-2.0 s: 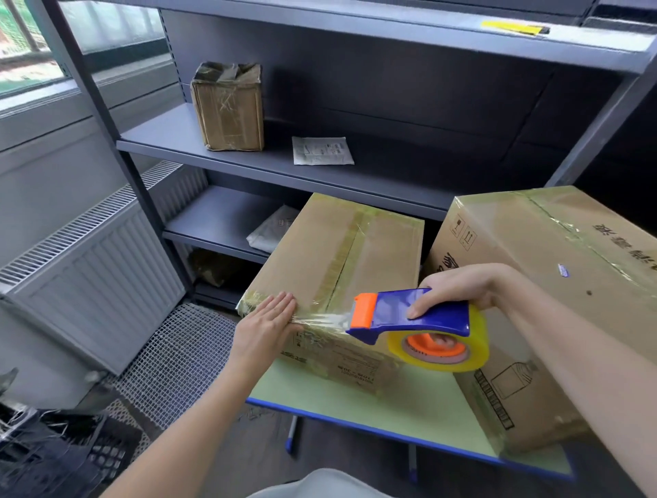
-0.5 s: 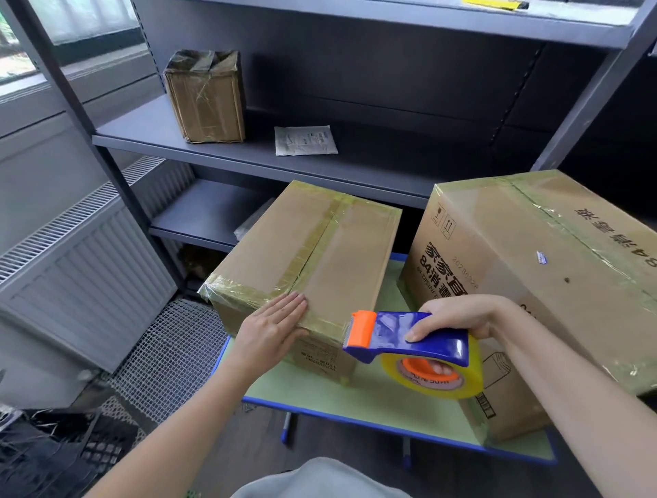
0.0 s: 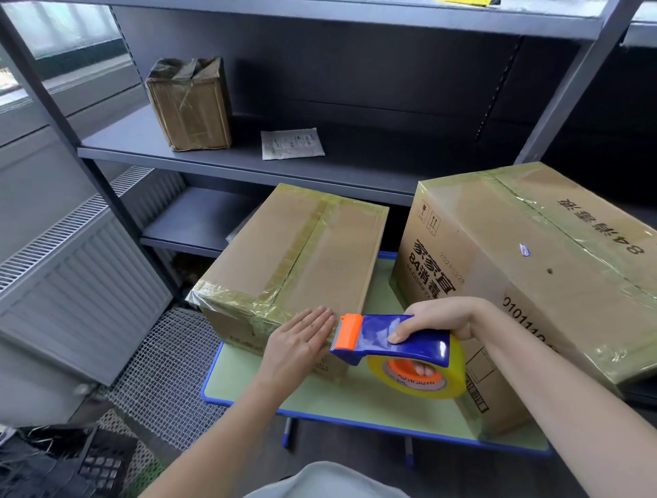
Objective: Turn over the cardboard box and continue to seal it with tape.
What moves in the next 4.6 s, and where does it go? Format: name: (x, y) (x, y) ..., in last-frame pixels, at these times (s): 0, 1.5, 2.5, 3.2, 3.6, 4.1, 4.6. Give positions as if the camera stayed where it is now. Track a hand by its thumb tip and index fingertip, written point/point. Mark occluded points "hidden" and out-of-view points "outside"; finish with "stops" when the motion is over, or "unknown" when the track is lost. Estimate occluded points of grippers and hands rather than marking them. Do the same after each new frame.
blue and orange tape dispenser: (402, 353) (392, 373) (390, 382) (362, 275) (340, 254) (335, 255) (335, 255)
medium plain cardboard box: (293, 272) (293, 272) (293, 272) (297, 272) (313, 277) stops
left hand: (333, 332)/(331, 316) (319, 348)/(325, 324) (333, 334)/(328, 319) (346, 346)/(340, 322) (336, 335)/(342, 329) (221, 310)/(218, 333) (228, 321)/(224, 331)
right hand: (386, 344)/(396, 354) (364, 348)/(379, 366) (370, 348)/(376, 374) (345, 285)/(365, 287) (326, 270)/(340, 257) (267, 299)/(265, 296) (232, 326)/(223, 308)

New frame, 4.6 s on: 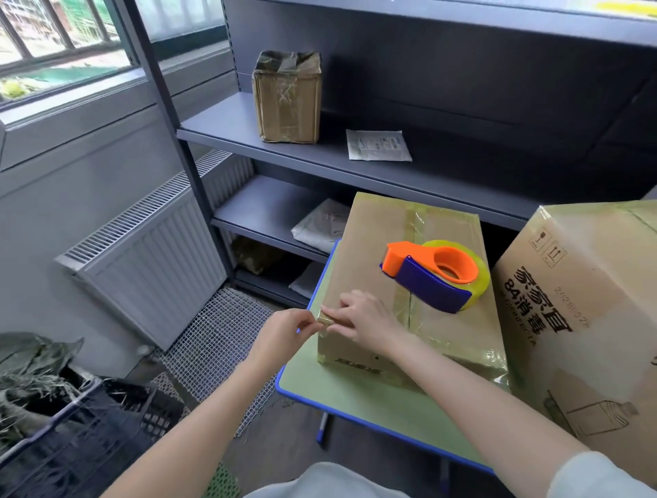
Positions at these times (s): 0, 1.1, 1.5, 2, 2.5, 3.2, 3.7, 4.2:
left hand: (322, 321)/(315, 330) (329, 324)/(304, 329) (370, 326)/(359, 298) (377, 324)/(372, 300) (430, 336)/(420, 312) (486, 364)/(481, 337) (490, 371)/(491, 344) (469, 370)/(490, 345)
right hand: (327, 328)/(318, 307) (328, 329)/(322, 312) (372, 347)/(371, 306) (400, 340)/(396, 296) (428, 342)/(427, 302) (519, 343)/(502, 306) (488, 362)/(484, 307) (488, 359)/(482, 310)

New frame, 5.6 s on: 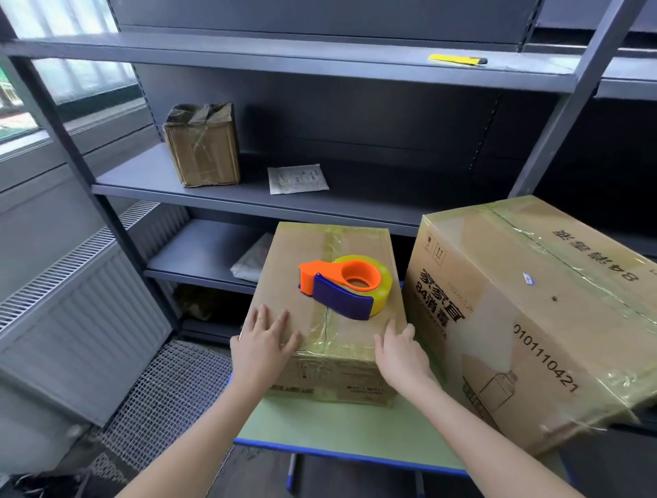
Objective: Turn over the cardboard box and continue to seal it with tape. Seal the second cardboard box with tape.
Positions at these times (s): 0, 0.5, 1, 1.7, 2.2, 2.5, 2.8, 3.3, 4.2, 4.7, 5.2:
blue and orange tape dispenser: (346, 285) (346, 285) (346, 285) (346, 285) (305, 286) (306, 285) (307, 292) (307, 293) (304, 301) stops
medium plain cardboard box: (328, 310) (305, 311) (283, 314) stops
large cardboard box with Chinese print: (529, 320) (529, 320) (529, 320) (529, 320) (529, 320) (529, 320) (529, 320) (529, 320) (529, 320) (520, 328) (514, 327)
left hand: (299, 328)/(284, 306) (273, 330)/(253, 331) (253, 332)/(234, 333) (277, 333)/(275, 324) (279, 311)/(282, 284) (285, 305)/(278, 276) (274, 297)/(280, 275) (275, 299)/(280, 286) (521, 294)/(519, 277) (600, 346)/(543, 291) outside/(596, 312)
right hand: (378, 331)/(394, 311) (349, 334)/(365, 315) (330, 335)/(347, 314) (322, 321)/(340, 282) (307, 302)/(312, 282) (300, 303)/(308, 288) (277, 309)/(290, 304) (277, 312)/(288, 291) (527, 287)/(514, 276) (578, 300)/(557, 277) (613, 284)/(609, 261)

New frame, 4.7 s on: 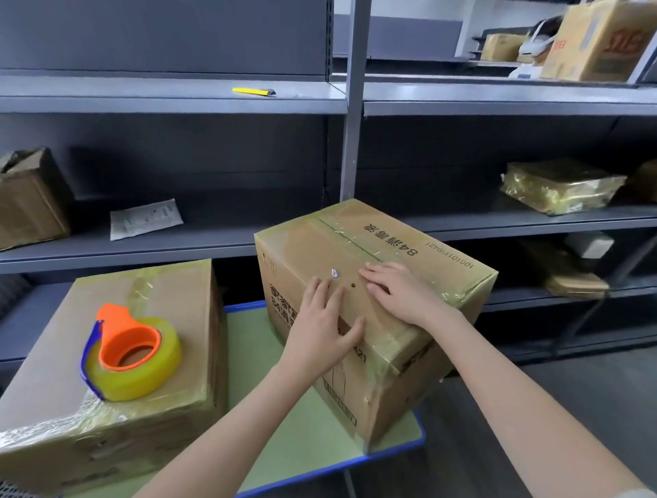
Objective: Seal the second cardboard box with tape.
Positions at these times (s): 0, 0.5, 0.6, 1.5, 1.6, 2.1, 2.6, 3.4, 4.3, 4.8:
blue and orange tape dispenser: (130, 352) (130, 352) (130, 352) (130, 352) (130, 352) (130, 352) (130, 352) (130, 352) (137, 343) (106, 282)
large cardboard box with Chinese print: (368, 313) (367, 313) (367, 313) (336, 330) (336, 331) (330, 331) (324, 324) stops
left hand: (364, 317)/(341, 280) (422, 341)/(381, 288) (421, 339)/(380, 286) (373, 317)/(351, 301) (336, 294)/(322, 281) (284, 259)/(277, 248) (260, 278)/(240, 269) (174, 299)/(177, 290) (70, 394)/(106, 370) (58, 291)/(61, 272)
right hand: (368, 281)/(356, 265) (397, 260)/(398, 243) (409, 255)/(422, 243) (371, 270)/(373, 253) (357, 282)/(361, 260) (322, 291)/(344, 269) (322, 293)/(326, 262) (221, 288)/(219, 274) (79, 380)/(104, 376) (80, 292)/(98, 290)

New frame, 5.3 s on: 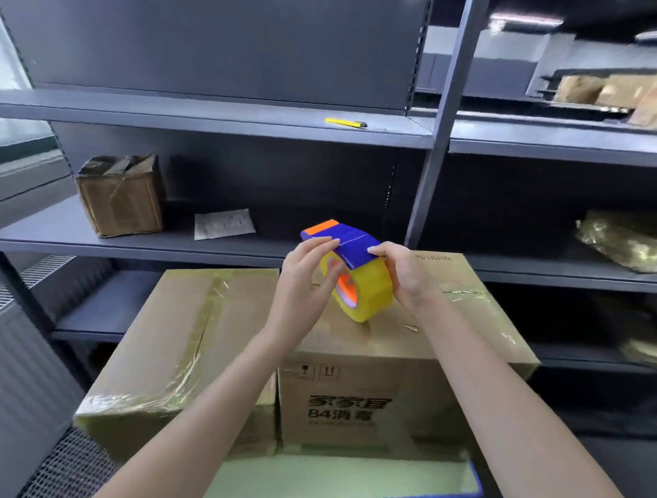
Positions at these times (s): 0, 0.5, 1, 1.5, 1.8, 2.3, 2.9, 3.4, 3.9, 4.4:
blue and orange tape dispenser: (354, 270) (383, 283) (375, 283) (378, 285) (377, 287) (357, 268) (368, 260) (390, 269) (386, 272) (384, 272)
left hand: (339, 264)/(340, 242) (363, 268)/(381, 251) (299, 260)/(306, 261) (333, 247)/(336, 267) (327, 271)/(329, 276) (294, 264)/(298, 260) (265, 233)/(261, 246) (271, 273)/(269, 285) (293, 295)/(279, 306) (289, 292)/(278, 306)
right hand: (363, 248)/(351, 255) (377, 266)/(389, 264) (388, 277)/(382, 244) (384, 281)/(377, 242) (374, 283)/(371, 240) (352, 253)/(329, 211) (362, 252)/(335, 210) (381, 254)/(350, 221) (371, 258)/(344, 223) (368, 257)/(342, 225)

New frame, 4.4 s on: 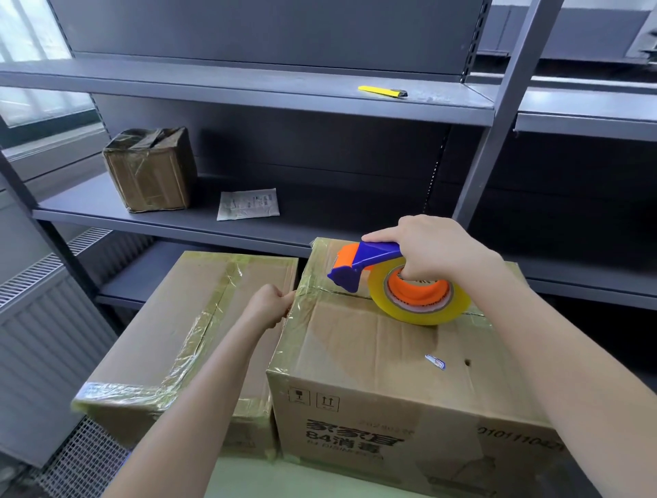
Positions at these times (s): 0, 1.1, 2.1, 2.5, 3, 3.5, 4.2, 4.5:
blue and orange tape dispenser: (408, 281) (406, 283) (503, 291) (498, 292) (503, 292) (522, 293) (599, 311) (588, 311)
left hand: (297, 292)/(280, 310) (357, 306)/(332, 265) (360, 309)/(329, 267) (423, 327)/(392, 274) (428, 330)/(389, 275) (427, 325)/(392, 274) (509, 345)/(470, 288) (514, 351)/(476, 293)
right hand: (388, 264)/(359, 222) (389, 262)/(354, 224) (486, 270)/(441, 234) (472, 273)/(431, 239) (487, 276)/(442, 239) (515, 281)/(465, 238) (577, 299)/(527, 254) (557, 299)/(514, 252)

